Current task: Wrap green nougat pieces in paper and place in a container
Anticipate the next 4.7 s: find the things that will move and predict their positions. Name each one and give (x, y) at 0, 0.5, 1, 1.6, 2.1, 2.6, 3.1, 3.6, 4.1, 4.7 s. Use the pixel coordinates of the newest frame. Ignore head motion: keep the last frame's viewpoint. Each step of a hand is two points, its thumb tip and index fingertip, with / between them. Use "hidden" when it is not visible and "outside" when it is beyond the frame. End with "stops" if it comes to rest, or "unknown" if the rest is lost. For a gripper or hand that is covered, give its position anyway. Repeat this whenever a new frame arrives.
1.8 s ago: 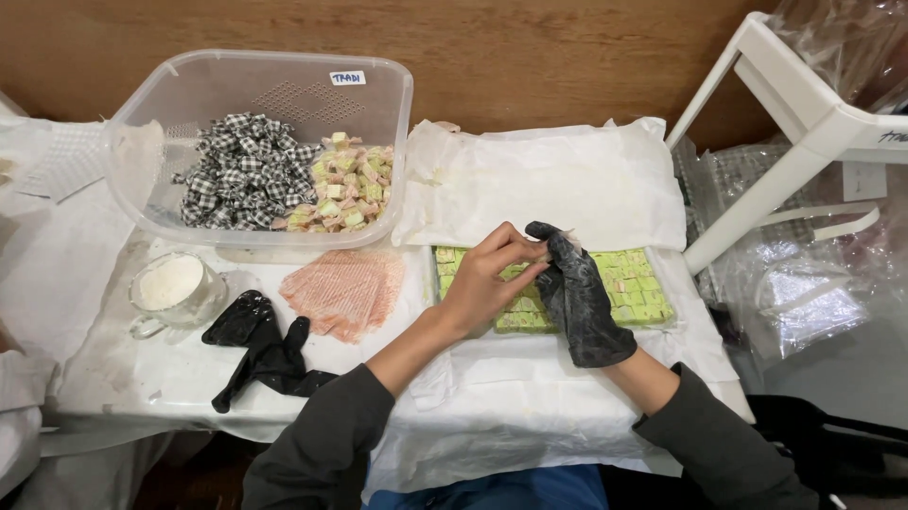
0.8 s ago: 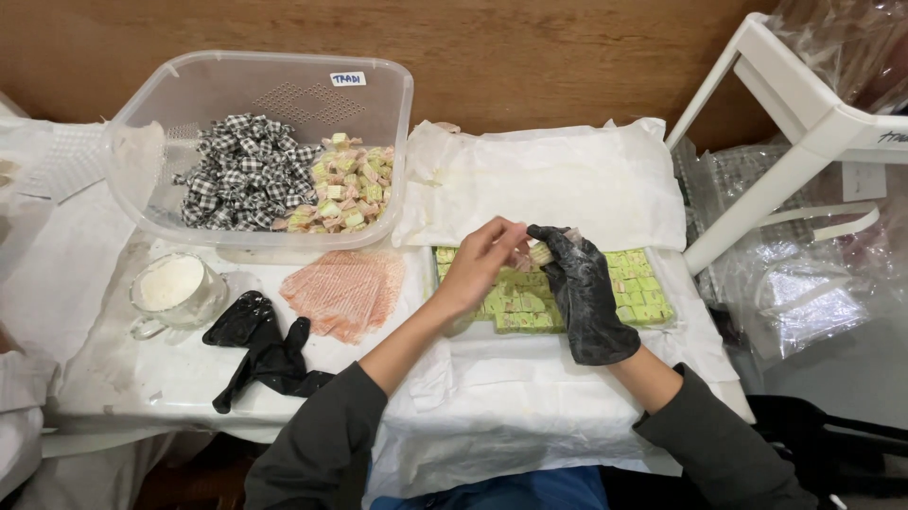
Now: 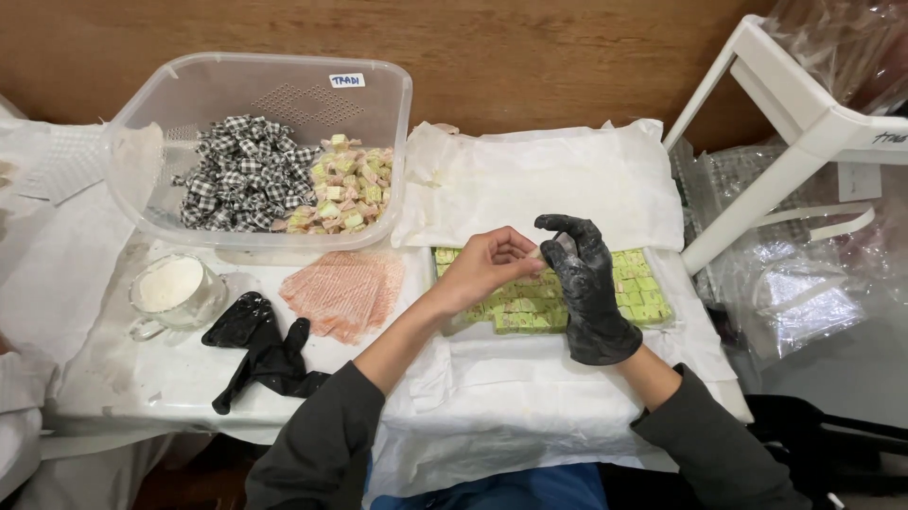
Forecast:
green nougat in pink-patterned wrapper: (536, 256) (535, 259) (535, 253) (540, 259) (538, 256) (539, 254) (531, 246) (529, 247) (528, 240) (530, 252)
left hand: (537, 269)/(538, 253) (535, 274)/(535, 258) (540, 271)/(534, 252) (541, 269)/(538, 255) (543, 271)/(536, 250) (535, 249)/(541, 253) (536, 263)/(527, 246) (533, 261)/(523, 249) (534, 255)/(521, 236) (532, 267)/(520, 246)
right hand: (550, 235)/(551, 220) (541, 239)/(545, 222) (546, 240)/(553, 217) (545, 239)/(550, 217) (550, 237)/(547, 217) (556, 243)/(541, 208) (547, 224)/(540, 196) (545, 227)/(541, 196) (564, 221)/(537, 208) (541, 235)/(528, 234)

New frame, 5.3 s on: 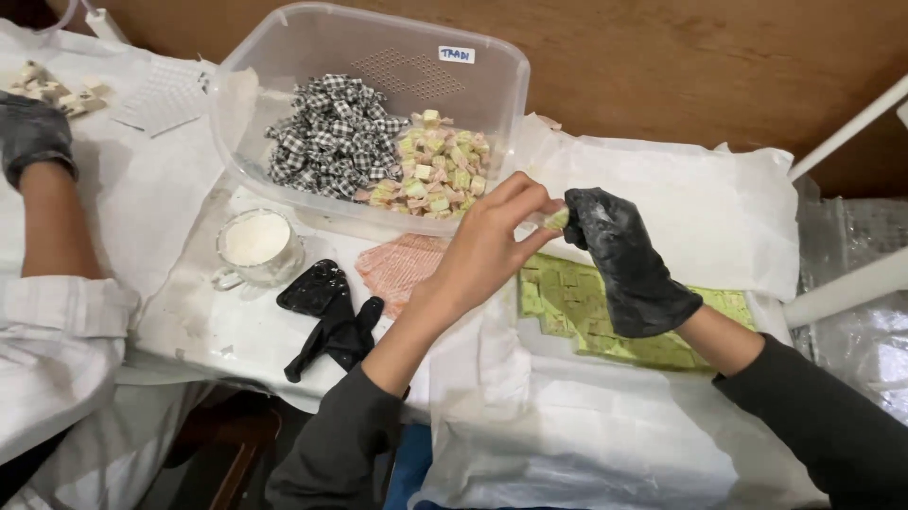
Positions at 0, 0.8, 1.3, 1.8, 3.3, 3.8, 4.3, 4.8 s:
green nougat in pink-patterned wrapper: (558, 218) (443, 130) (415, 116) (408, 133) (413, 144) (436, 167) (448, 157) (442, 156)
left hand: (559, 239)/(555, 217) (439, 132)/(433, 114) (425, 125)/(413, 97) (418, 147)/(410, 118) (425, 153)/(408, 132) (434, 155)/(421, 141) (448, 146)/(444, 154) (448, 154)/(450, 137)
right hand: (580, 202)/(572, 213) (466, 110)/(461, 127) (414, 95)/(413, 82) (409, 122)/(408, 116) (431, 119)/(427, 125) (470, 165)/(462, 172) (466, 141)/(466, 156) (467, 139)/(468, 166)

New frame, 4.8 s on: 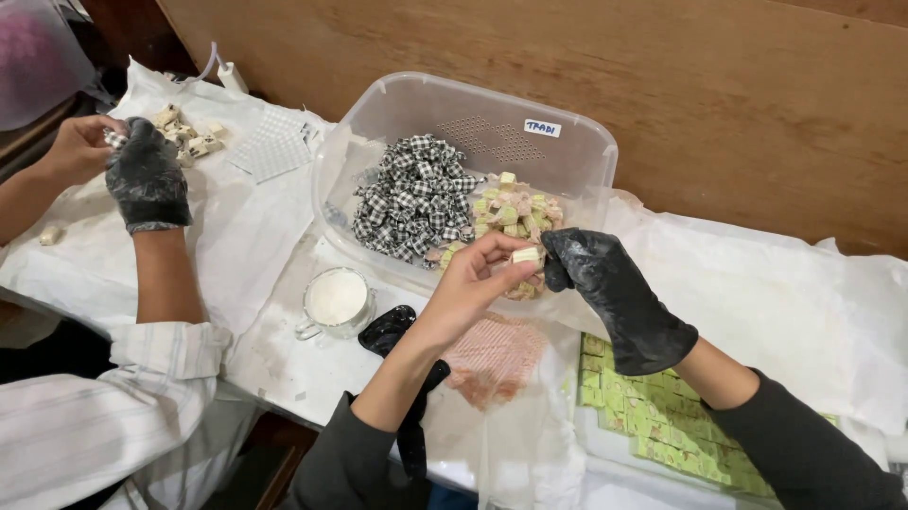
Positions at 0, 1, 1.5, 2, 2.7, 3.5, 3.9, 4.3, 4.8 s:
green nougat in pink-patterned wrapper: (525, 256) (519, 251) (503, 227) (496, 242) hidden hidden hidden hidden hidden
translucent pink-patterned wrapper sheet: hidden hidden hidden hidden hidden (485, 354) (485, 354) (485, 354) (502, 377)
left hand: (533, 267)/(536, 245) (526, 268)/(521, 238) (507, 237)/(504, 220) (491, 259)/(491, 224) (483, 229)/(491, 223) (509, 392)/(488, 348) (525, 408)/(499, 366) (503, 391)/(502, 380) (490, 382)/(496, 375)
right hand: (550, 236)/(548, 263) (540, 202)/(532, 249) (560, 204)/(561, 185) (560, 207)/(559, 191) (571, 251)/(568, 240) (544, 425)/(528, 395) (524, 400)/(517, 360) (521, 385)/(524, 348) (533, 356)/(537, 339)

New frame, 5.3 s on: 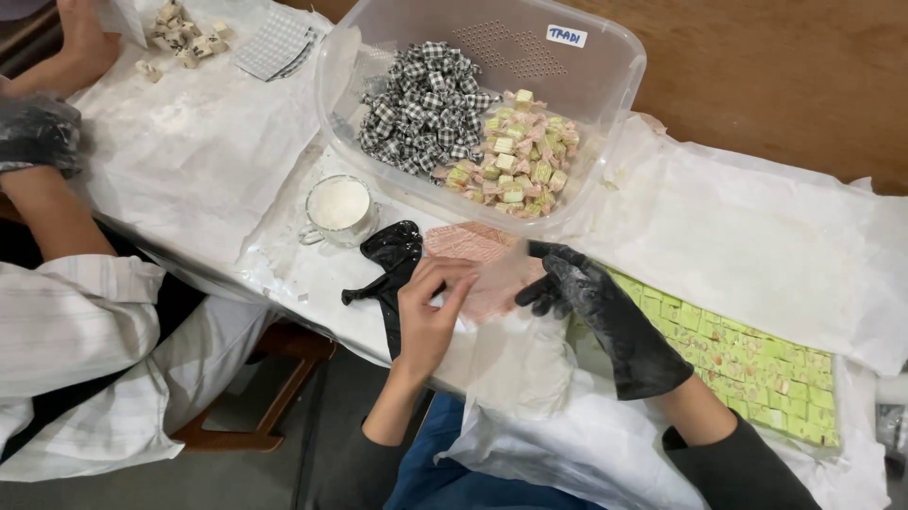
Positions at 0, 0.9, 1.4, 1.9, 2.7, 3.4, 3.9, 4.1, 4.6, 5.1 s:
translucent pink-patterned wrapper sheet: (495, 280) (613, 305) (689, 295) (670, 284) (693, 277) (725, 261) (706, 258) (714, 252) (682, 245) (699, 278)
left hand: (470, 274)/(474, 275) (595, 298)/(603, 272) (681, 281)/(709, 278) (674, 245)/(711, 258) (694, 264)/(719, 269) (747, 300)/(720, 258) (690, 257)/(718, 252) (678, 252)/(703, 255) (664, 228)/(702, 230) (691, 258)/(706, 264)
right hand: (545, 262)/(521, 249) (639, 301)/(671, 244) (729, 291)/(762, 257) (629, 332)/(649, 275) (733, 286)/(734, 275) (703, 316)/(730, 307) (717, 298)/(749, 257) (666, 309)/(670, 271) (715, 298)/(746, 254) (706, 281)/(730, 255)

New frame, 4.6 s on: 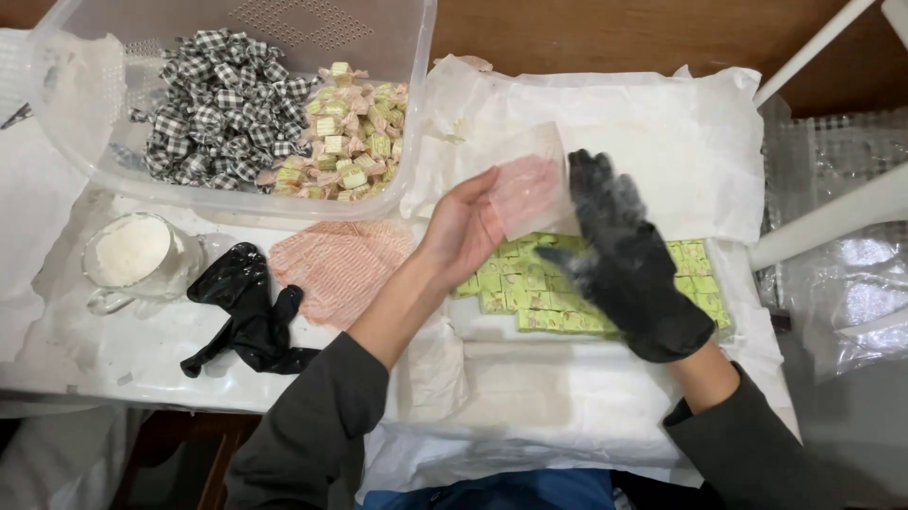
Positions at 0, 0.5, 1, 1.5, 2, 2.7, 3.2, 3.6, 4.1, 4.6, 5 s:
translucent pink-patterned wrapper sheet: (525, 181) (549, 210) (482, 188) (490, 189) (499, 196) (495, 196) (495, 186) stops
green nougat cube: hidden hidden hidden hidden hidden hidden hidden hidden (473, 279) (488, 256) (497, 253)
left hand: (500, 170)/(538, 161) (530, 192)/(552, 194) (469, 179)/(496, 166) (474, 178)/(501, 163) (482, 183)/(510, 171) stops
right hand: (560, 225)/(577, 171) (554, 210)/(571, 178) (560, 204)/(569, 183) (477, 315)/(475, 280) (492, 306)/(486, 275) (522, 294)/(527, 276) (469, 293)/(478, 266) (473, 288)/(482, 270) (476, 291)/(472, 249) (495, 239)/(496, 219) (504, 239)/(493, 235)

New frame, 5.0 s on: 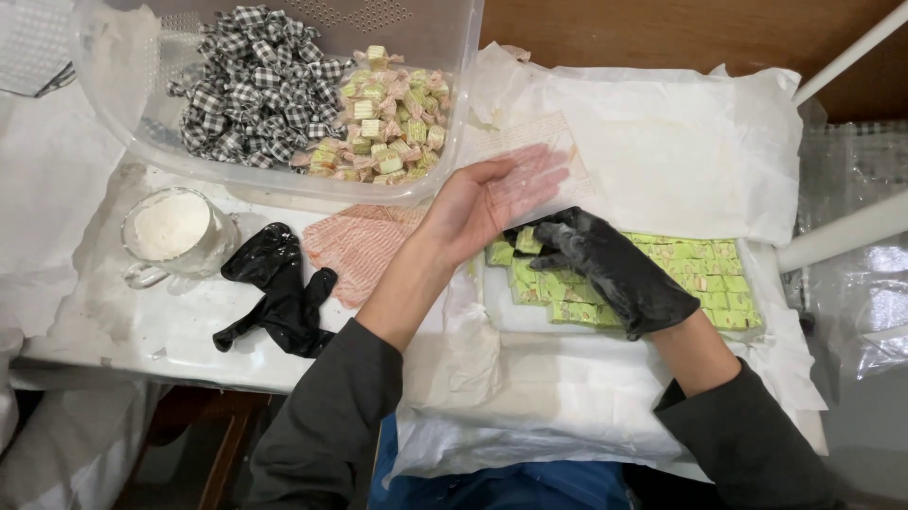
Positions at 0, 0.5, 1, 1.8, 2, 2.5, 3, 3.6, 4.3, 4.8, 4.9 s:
translucent pink-patterned wrapper sheet: (535, 167) (528, 172) (534, 181) (543, 195) (545, 197) (548, 198) (552, 204) (585, 187) (590, 208) stops
green nougat cube: (528, 241) (677, 210) (649, 232) (601, 270) (599, 262) (710, 236) hidden hidden (691, 224) (687, 206) (674, 195)
left hand: (514, 161)/(544, 147) (515, 160)/(542, 147) (522, 173)/(548, 159) (529, 181)/(553, 173) (530, 182)/(553, 173) (535, 182)/(558, 175) (537, 185)/(560, 177) (576, 175)/(600, 168) (574, 185)/(597, 179) stops
right hand: (538, 227)/(525, 223) (658, 175)/(649, 186) (830, 145)/(775, 223) (654, 174)/(647, 153) (629, 232)/(606, 219) (660, 187)/(636, 192) (699, 177)/(682, 177) (777, 162)/(690, 171) (686, 174)/(678, 176) (753, 158)/(674, 151) (699, 179)/(673, 147)

